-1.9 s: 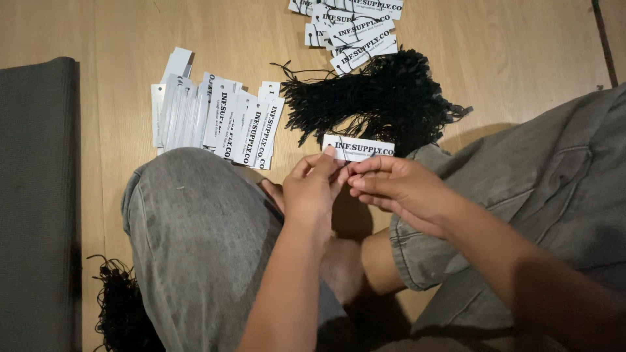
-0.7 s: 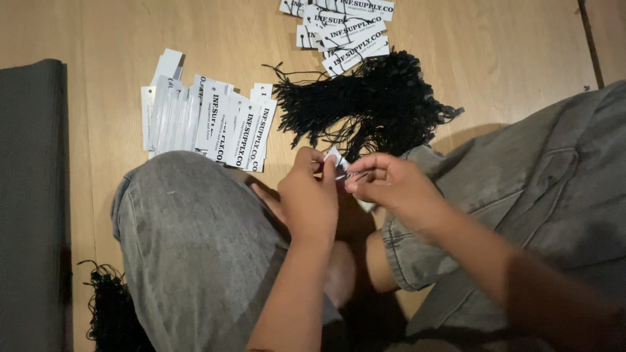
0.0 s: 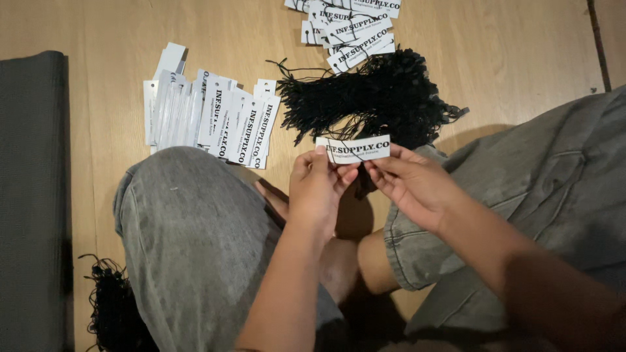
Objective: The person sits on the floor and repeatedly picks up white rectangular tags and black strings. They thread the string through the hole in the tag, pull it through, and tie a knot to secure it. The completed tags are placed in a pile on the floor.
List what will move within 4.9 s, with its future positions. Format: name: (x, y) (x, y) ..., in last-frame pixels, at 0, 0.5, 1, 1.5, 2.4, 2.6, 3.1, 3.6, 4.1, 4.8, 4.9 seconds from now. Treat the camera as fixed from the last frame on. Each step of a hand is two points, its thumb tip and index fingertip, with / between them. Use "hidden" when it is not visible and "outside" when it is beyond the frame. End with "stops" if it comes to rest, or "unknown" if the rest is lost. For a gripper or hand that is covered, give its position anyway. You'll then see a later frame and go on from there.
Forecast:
white tag with black string: (353, 150) (354, 155) (353, 149) (347, 116) (355, 35) stops
white printed tag: (263, 132) (263, 132) (263, 132) (263, 132) (267, 115) (264, 121) (260, 122) (254, 105) (328, 186) (350, 202) (352, 201)
black string: hidden hidden hidden hidden hidden hidden (345, 165) (342, 165) (351, 164) (355, 156) (355, 156)
left hand: (318, 147)/(325, 153) (324, 145)/(316, 151) (325, 142)/(320, 156) (310, 116)/(315, 124) (270, 123)/(255, 107) (256, 133)/(256, 111) (269, 123)/(250, 113) (250, 105)/(250, 94) (319, 148)/(330, 144) (351, 164)/(353, 159) (353, 164)/(350, 159)
right hand: (374, 159)/(372, 147) (377, 159)/(368, 144) (373, 142)/(367, 127) (369, 99)/(371, 86) (364, 21)/(371, 8) (360, 18)/outside (345, 190)/(328, 172) (346, 184)/(336, 177) (355, 185)/(351, 181) (363, 164)/(358, 157) (365, 165)/(356, 156)

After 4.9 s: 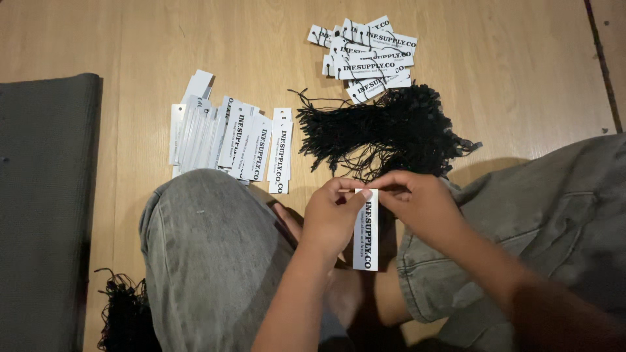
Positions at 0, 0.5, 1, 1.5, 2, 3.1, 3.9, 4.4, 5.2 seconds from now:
white printed tag: (366, 230) (374, 229) (373, 235) (371, 226) (380, 229) (366, 222) (393, 199) (385, 211) (374, 196)
left hand: (369, 195)/(366, 189) (374, 193)/(368, 192) (376, 198)/(364, 194) (368, 188)/(359, 187) (374, 193)/(364, 192) (336, 168)/(346, 167) (330, 182)/(332, 180) (377, 192)/(367, 204) (364, 185)/(368, 190)
right hand: (380, 195)/(372, 186) (378, 201)/(372, 172) (379, 196)/(374, 177) (374, 202)/(369, 181) (378, 195)/(372, 175) (366, 201)/(366, 183) (397, 175)/(394, 158) (390, 187)/(375, 165) (377, 192)/(386, 150)

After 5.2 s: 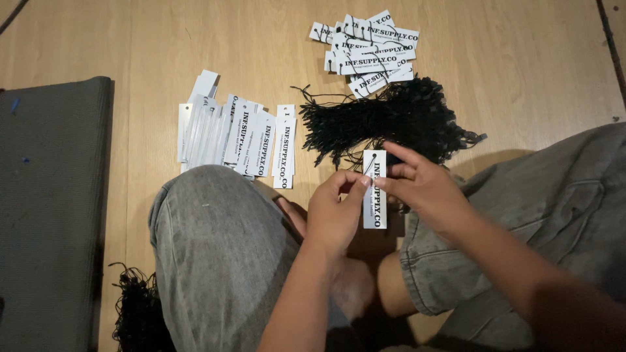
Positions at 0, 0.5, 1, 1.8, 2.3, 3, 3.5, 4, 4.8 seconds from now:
white printed tag: (375, 190) (382, 194) (381, 195) (393, 203) (378, 192) (360, 174) (362, 163) (377, 202) (358, 170)
black string: (370, 167) (357, 170) (371, 168) (386, 172) (369, 165) (350, 175) (343, 166) (365, 180) (348, 176)
left hand: (365, 179)/(369, 183) (355, 179)/(363, 172) (361, 174)/(371, 174) (381, 176)/(385, 177) (368, 170)/(372, 170) (348, 179)/(345, 187) (337, 165)/(334, 171) (364, 184)/(353, 188) (341, 177)/(337, 186)
right hand: (378, 185)/(387, 143) (380, 185)/(378, 148) (378, 185)/(379, 157) (394, 160)/(365, 188) (394, 168)/(396, 140) (374, 199)/(368, 171) (379, 185)/(384, 177) (392, 169)/(402, 161) (375, 185)/(378, 164)

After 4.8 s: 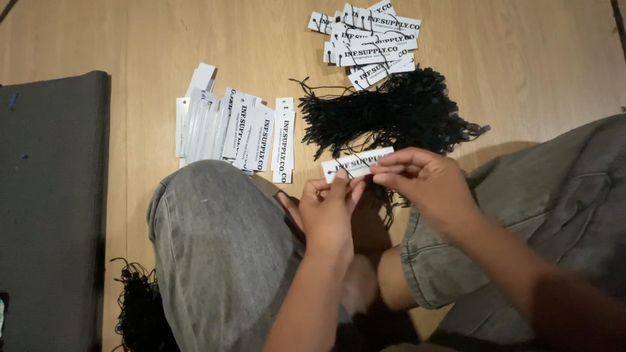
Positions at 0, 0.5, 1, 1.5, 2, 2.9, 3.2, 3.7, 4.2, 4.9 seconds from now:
white printed tag: (358, 164) (373, 160) (372, 156) (374, 159) (383, 169) (384, 51) (385, 60) stops
white printed tag: (259, 139) (259, 139) (259, 139) (259, 139) (259, 139) (255, 112) (257, 108) (260, 115) (325, 186) (353, 204)
black string: (347, 170) (371, 164) (366, 161) (367, 163) (367, 167) (368, 55) (372, 61) stops
black string: hidden hidden hidden hidden hidden hidden hidden hidden (361, 180) (375, 185)
left hand: (341, 171)/(337, 181) (357, 160)/(350, 174) (352, 167)/(346, 176) (356, 168)/(348, 177) (353, 167)/(345, 174) (292, 139)/(275, 124) (288, 126)/(275, 109) (261, 126)/(260, 104) (320, 157)/(327, 147) (360, 175)/(359, 171)
right hand: (375, 180)/(378, 158) (388, 167)/(390, 155) (390, 164)/(390, 142) (390, 171)/(390, 139) (406, 148)/(387, 146) (387, 47)/(399, 15) (343, 151)/(338, 138) (344, 198)/(346, 194) (359, 204)/(357, 199) (377, 213)/(382, 217)

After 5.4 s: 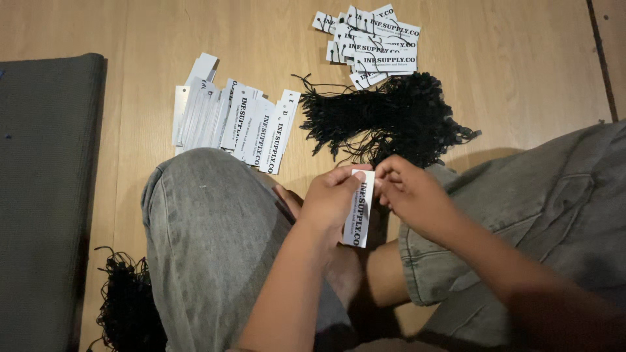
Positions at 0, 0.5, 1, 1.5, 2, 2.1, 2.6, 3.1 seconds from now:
white printed tag: (359, 208) (368, 207) (372, 185) (371, 176) (376, 173) (375, 177) (404, 185) (403, 182)
black string: (376, 176) (377, 170) (380, 169) (372, 167) (370, 169) (372, 166) (373, 163) (382, 161)
left hand: (366, 178)/(371, 169) (375, 178)/(372, 169) (372, 168)/(373, 164) (359, 158)/(363, 164) (359, 166)/(366, 169) (354, 160)/(362, 163) (315, 145)/(321, 144) (370, 163)/(373, 184)
right hand: (380, 182)/(376, 177) (380, 177)/(370, 169) (382, 179)/(370, 166) (384, 169)/(377, 165) (375, 177)/(376, 195) (379, 170)/(373, 183) (393, 163)/(393, 134) (399, 159)/(401, 137)

